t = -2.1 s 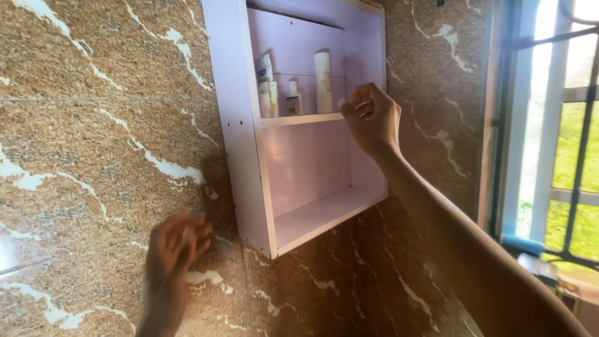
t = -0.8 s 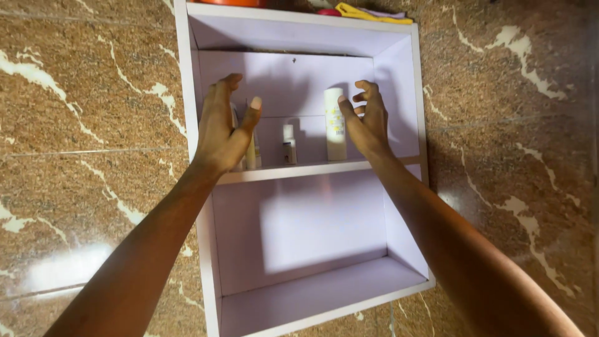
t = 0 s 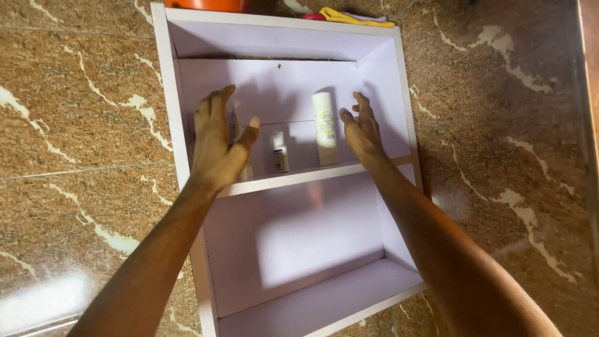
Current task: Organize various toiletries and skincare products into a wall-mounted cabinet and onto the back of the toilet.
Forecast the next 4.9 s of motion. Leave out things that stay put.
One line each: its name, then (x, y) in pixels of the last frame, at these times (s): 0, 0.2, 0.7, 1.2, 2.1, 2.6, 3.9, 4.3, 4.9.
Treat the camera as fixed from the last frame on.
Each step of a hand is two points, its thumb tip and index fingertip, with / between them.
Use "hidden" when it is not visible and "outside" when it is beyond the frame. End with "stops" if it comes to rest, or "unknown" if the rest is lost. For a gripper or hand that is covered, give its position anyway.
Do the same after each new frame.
tall white bottle with yellow print: (325, 128) (325, 128) (325, 128) (327, 121) (319, 95) (253, 113) (149, 120) (140, 122) (141, 127)
left hand: (256, 125)/(230, 85) (262, 120)/(238, 81) (251, 96)/(241, 73) (254, 105)/(246, 79) (251, 96)/(246, 77) (277, 114)/(269, 108) (182, 122)/(179, 108) (173, 125)/(166, 103) (174, 127)/(170, 109)
right hand: (343, 112)/(357, 94) (342, 111)/(356, 93) (330, 127)/(351, 104) (316, 141)/(336, 120) (307, 117)/(319, 105) (255, 148)/(257, 124) (223, 106)/(233, 108) (204, 117)/(216, 117) (220, 116)/(223, 115)

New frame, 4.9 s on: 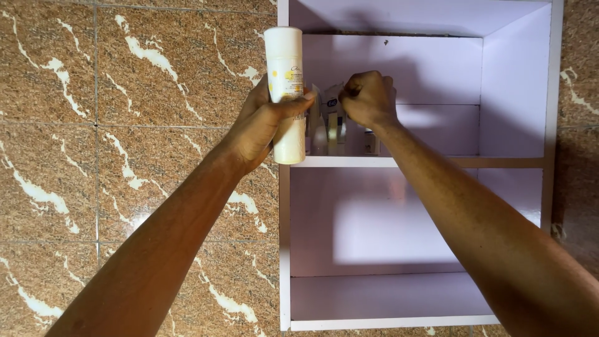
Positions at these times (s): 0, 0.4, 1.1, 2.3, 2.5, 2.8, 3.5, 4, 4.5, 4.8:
tall white bottle with yellow print: (286, 95) (291, 95) (300, 95) (320, 102) (321, 104) (310, 99) (301, 113) (301, 112) (387, 129) (499, 163)
white and blue E45 cream tube: (336, 117) (351, 111) (373, 98) (356, 107) (354, 108) (346, 102) (337, 121) (336, 126) (424, 164) (563, 222)
small white bottle with blue stripe: (371, 141) (371, 141) (371, 141) (371, 141) (371, 141) (371, 141) (378, 137) (385, 128) (467, 115) outside
left hand: (310, 99)/(305, 82) (316, 99)/(308, 82) (323, 101)/(318, 86) (340, 95)/(345, 97) (341, 96)/(342, 96) (329, 96)/(329, 89) (314, 114)/(317, 108) (312, 113)/(320, 109) (400, 112)/(415, 113) (521, 140)/(538, 118)
right hand: (343, 94)/(345, 93) (360, 84)/(359, 86) (380, 68)/(378, 71) (349, 79)/(346, 80) (345, 75)/(346, 83) (389, 70)/(386, 80) (374, 152)/(377, 119) (381, 139)/(387, 109) (460, 128)/(484, 79) outside

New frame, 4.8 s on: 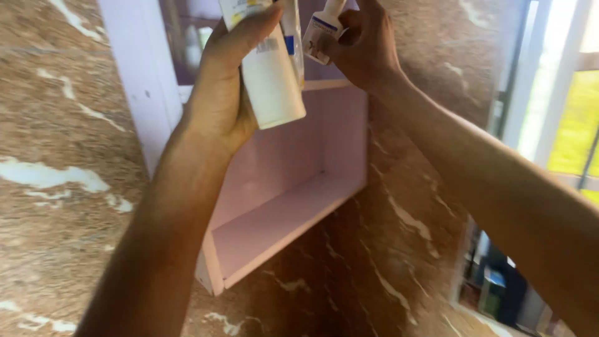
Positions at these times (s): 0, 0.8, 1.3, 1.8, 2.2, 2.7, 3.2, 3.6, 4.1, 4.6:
tall white bottle with yellow print: (263, 45) outside outside outside outside outside outside outside outside outside
white and blue E45 cream tube: (293, 39) outside outside outside outside outside outside outside outside outside
small white bottle with blue stripe: (324, 31) outside outside outside outside outside outside outside outside outside
left hand: (271, 16)/(280, 8) outside outside outside outside outside outside outside outside outside
right hand: (322, 35)/outside outside outside outside outside outside outside outside outside outside

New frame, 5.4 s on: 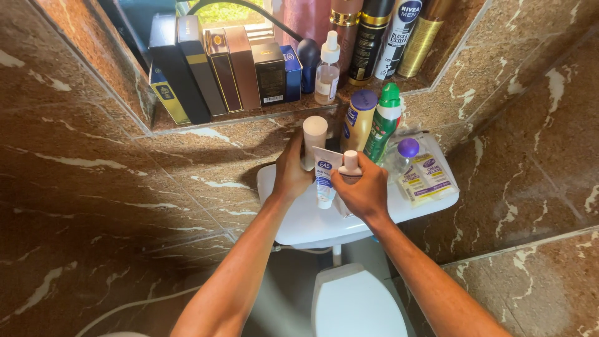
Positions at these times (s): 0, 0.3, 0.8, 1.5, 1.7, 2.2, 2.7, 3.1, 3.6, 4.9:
tall white bottle with yellow print: (314, 144) (314, 145) (320, 130) stops
white and blue E45 cream tube: (326, 177) (325, 181) (327, 183) (315, 185) (307, 185) (310, 185) (311, 191) (319, 195) (325, 197) (326, 182)
small white bottle with blue stripe: (350, 169) (351, 175) (358, 181) (365, 181) (376, 180) (401, 186) (393, 204) (393, 213) (404, 222) outside
left hand: (328, 165)/(305, 124) (326, 170)/(307, 130) (316, 169)/(300, 137) (316, 191)/(309, 182) (312, 190)/(301, 185) (317, 190)/(301, 188) (317, 190)/(300, 191) (324, 195)/(306, 194) (332, 196)/(313, 195) (356, 60)/(346, 39)
right hand: (333, 171)/(342, 164) (332, 175)/(341, 166) (335, 177)/(344, 170) (340, 169)/(348, 168) (363, 161)/(364, 162) (373, 167)/(387, 168) (368, 182)/(383, 181) (368, 189)/(382, 187) (371, 194)/(386, 191) (377, 29)/(385, 3)

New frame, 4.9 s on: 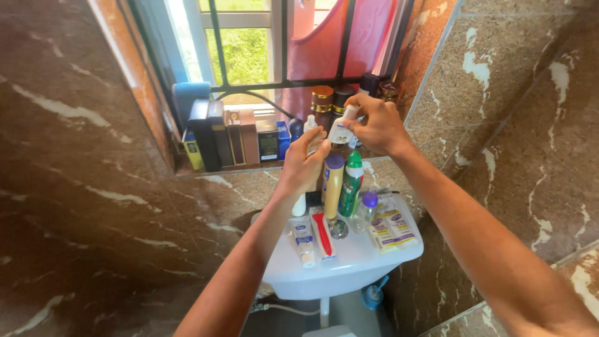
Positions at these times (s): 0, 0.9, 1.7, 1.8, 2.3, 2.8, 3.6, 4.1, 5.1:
left hand: (328, 144)/(322, 128) (343, 145)/(338, 141) (347, 158)/(338, 142) (349, 158)/(339, 142) (355, 159)/(341, 141) (347, 158)/(331, 135) (82, 83)/(31, 5) unknown
right hand: (342, 124)/(347, 107) (339, 135)/(340, 122) (341, 143)/(342, 128) (342, 144)/(343, 128) (352, 143)/(355, 125) (344, 139)/(350, 122) (33, 30)/outside unknown

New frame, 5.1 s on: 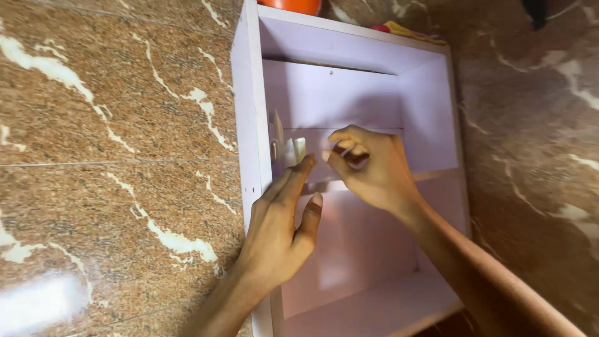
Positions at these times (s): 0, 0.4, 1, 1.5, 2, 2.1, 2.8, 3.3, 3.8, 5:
clear pink bottle with lilac cap: (274, 153) (274, 153) (274, 153) (274, 153) (274, 153) (274, 153) (216, 150) (238, 137) (243, 127) (224, 133)
left hand: (313, 201)/(309, 156) (248, 152)/(253, 112) (210, 158)/(221, 124) (175, 162)/(190, 129) (151, 155)/(169, 126) (148, 155)/(166, 126) (165, 152)/(174, 122) (203, 148)/(174, 106) (194, 131)/(153, 91) (184, 146)/(166, 121)
right hand: (325, 155)/(332, 140) (285, 123)/(287, 112) (249, 133)/(252, 120) (247, 136)/(247, 124) (208, 115)/(202, 105) (194, 120)/(190, 110) (179, 133)/(182, 123) (196, 107)/(194, 100) (202, 106)/(192, 103) (194, 149)/(190, 143)

